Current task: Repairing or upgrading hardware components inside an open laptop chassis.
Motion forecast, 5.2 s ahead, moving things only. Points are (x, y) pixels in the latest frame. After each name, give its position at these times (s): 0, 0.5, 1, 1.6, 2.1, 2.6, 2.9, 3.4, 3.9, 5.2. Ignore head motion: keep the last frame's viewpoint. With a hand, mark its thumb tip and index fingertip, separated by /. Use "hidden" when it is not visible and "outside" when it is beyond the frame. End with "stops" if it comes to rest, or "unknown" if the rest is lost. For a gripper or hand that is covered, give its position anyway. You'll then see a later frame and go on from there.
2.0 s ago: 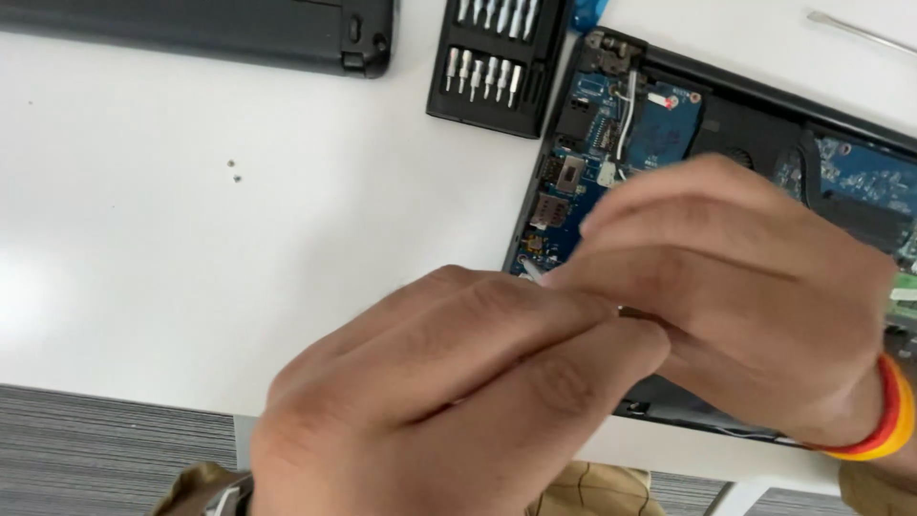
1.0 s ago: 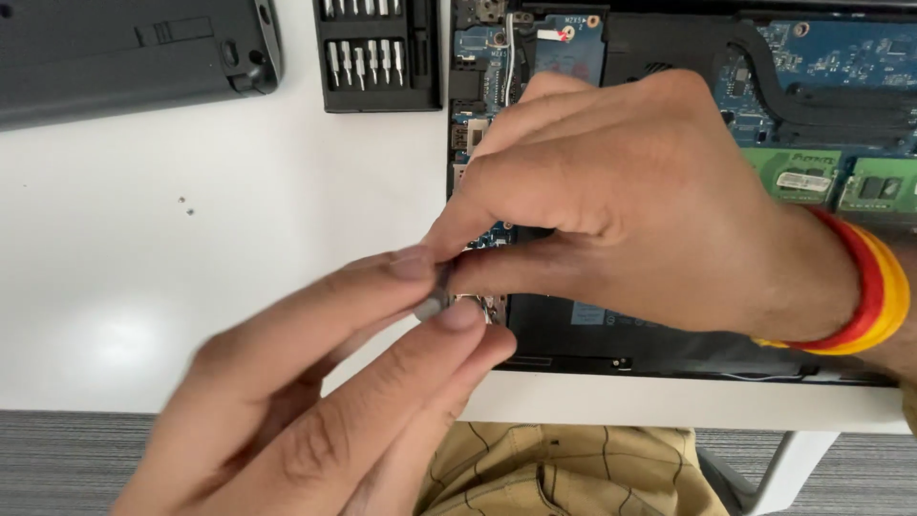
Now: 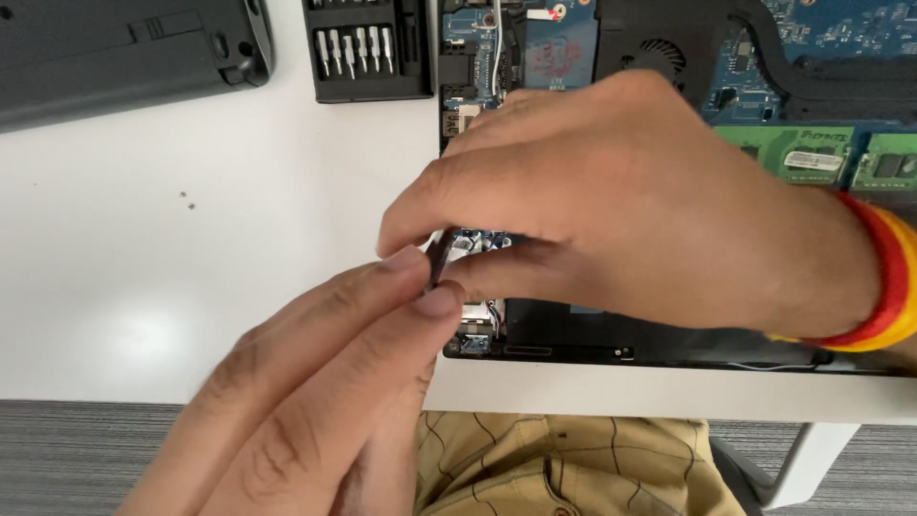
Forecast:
silver precision screwdriver: (438, 258) (501, 226) outside outside outside outside outside outside outside outside
left hand: (449, 340)/(443, 280) (406, 297)/(380, 241) (566, 318)/(580, 281) (639, 327)/(659, 265) unknown
right hand: (446, 312)/(426, 245) (495, 256)/(473, 194) outside outside outside outside outside outside outside outside

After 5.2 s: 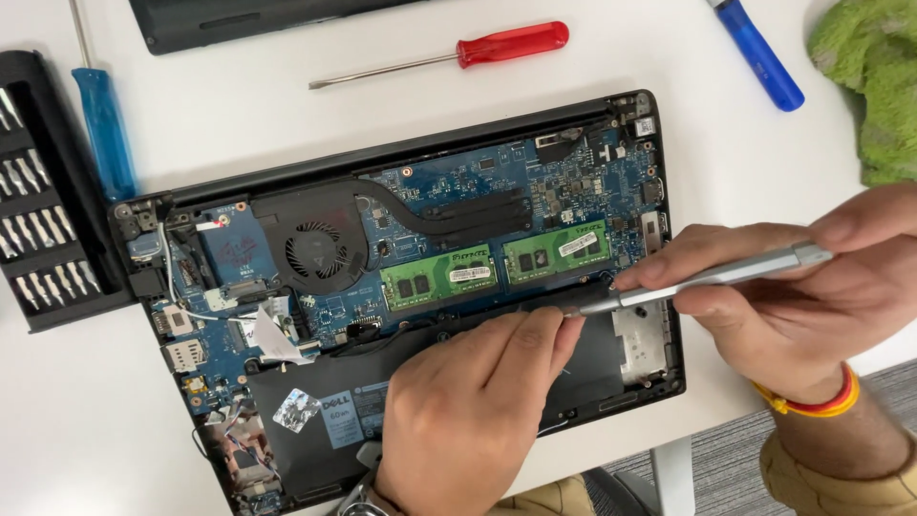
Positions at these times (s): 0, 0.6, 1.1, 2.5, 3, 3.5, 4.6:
silver precision screwdriver: (709, 278) (718, 293) (695, 320) (711, 337) (711, 342) (732, 327) (772, 407)
left hand: (578, 334)/(548, 316) (571, 328)/(538, 321) (565, 332)/(539, 316) (537, 325)/(528, 296) (546, 330)/(544, 300) (513, 356)/(515, 311) (554, 406)/(552, 399)
right hand: (686, 283)/(689, 250) (693, 303)/(683, 265) (667, 340)/(652, 300) (688, 368)/(674, 322) (683, 368)/(670, 327) (716, 319)/(772, 284) (808, 407)/(839, 376)

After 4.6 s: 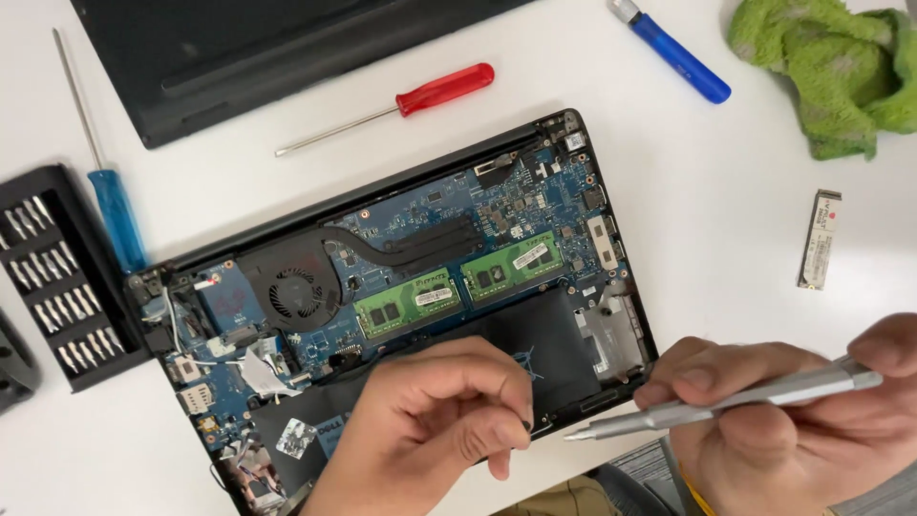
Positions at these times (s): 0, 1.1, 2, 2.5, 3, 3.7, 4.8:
silver precision screwdriver: (731, 403) (688, 435) (705, 139) (690, 132) (624, 123) (728, 98) hidden
left hand: (522, 420)/(525, 415) (517, 393)/(521, 388) (480, 415)/(482, 383) (300, 349)/(282, 294) (559, 507)/(527, 458) (740, 114)/(783, 44) (661, 173)/(719, 127)
right hand: (758, 399)/(794, 366) (723, 439)/(667, 410) (678, 150)/(814, 115) (674, 148)/(792, 104) (633, 129)/(702, 35) (608, 133)/(641, 100) (630, 150)/(656, 114)

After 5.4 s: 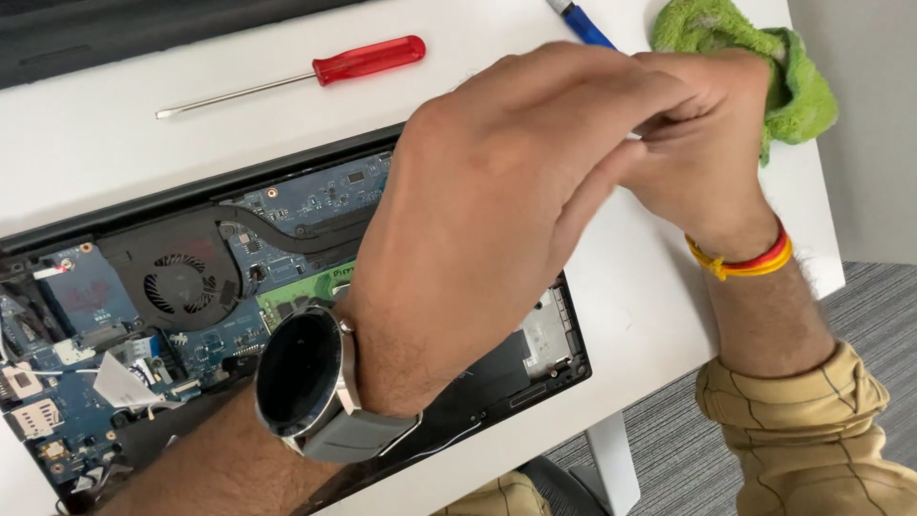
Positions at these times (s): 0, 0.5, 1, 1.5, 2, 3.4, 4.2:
silver precision screwdriver: (636, 135) hidden hidden hidden hidden (594, 135) (594, 118)
left hand: (603, 172)/(650, 102) (557, 162)/(630, 113) (569, 149)/(636, 96) (619, 158)/(633, 122) (617, 169)/(629, 128) (595, 171)/(600, 133) (575, 208)/(617, 169)
right hand: (566, 130)/(584, 108) (566, 156)/(574, 132) (557, 172)/(561, 132) (542, 167)/(584, 145) (561, 150)/(594, 147) (542, 160)/(574, 131) (561, 139)/(579, 111)

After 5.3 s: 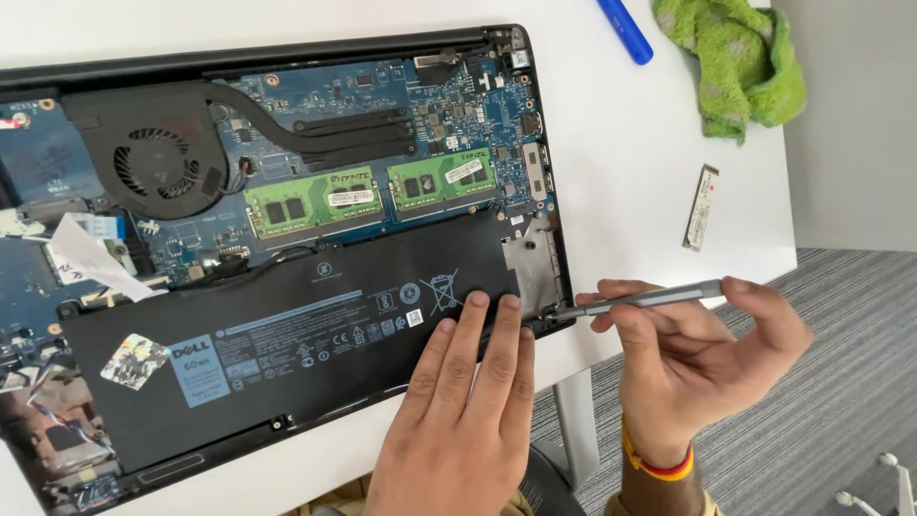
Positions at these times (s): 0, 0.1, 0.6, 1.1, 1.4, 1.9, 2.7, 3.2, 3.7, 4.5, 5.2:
silver precision screwdriver: (642, 300) (644, 299) (660, 343) (656, 342) (653, 326) (655, 316) (656, 303) (709, 348) (675, 482) (642, 514) (616, 507)
left hand: (529, 389)/(519, 339) (531, 390)/(522, 338) (669, 416)/(669, 340) (613, 391)/(696, 347) (685, 373)/(709, 332) (663, 362)/(701, 318) (583, 351)/(574, 314) (507, 379)/(505, 352) (474, 481)/(488, 451) (479, 482)/(470, 455) (479, 474)/(477, 453)
right hand: (633, 296)/(728, 288) (632, 298)/(731, 288) (633, 336)/(702, 331) (591, 346)/(588, 304) (576, 324)/(587, 300) (566, 320)/(573, 295) (618, 318)/(636, 293) (655, 365)/(667, 343) (628, 485)/(639, 455) outside/(616, 488) (556, 505)/(576, 480)

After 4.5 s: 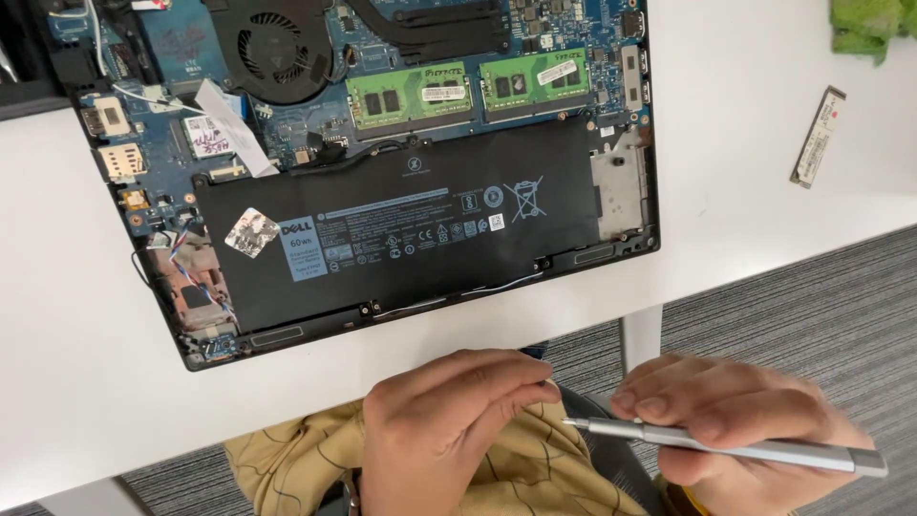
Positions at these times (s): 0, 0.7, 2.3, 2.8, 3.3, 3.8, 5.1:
silver precision screwdriver: (728, 444) (695, 436) (715, 237) (715, 247) (757, 224) (802, 232) (694, 229)
right hand: (675, 448)/(699, 415) (625, 427)/(652, 403) (664, 223)/(711, 195) (666, 230)/(715, 201) (714, 214)/(708, 216) (737, 230)/(869, 199) (669, 233)/(824, 199)

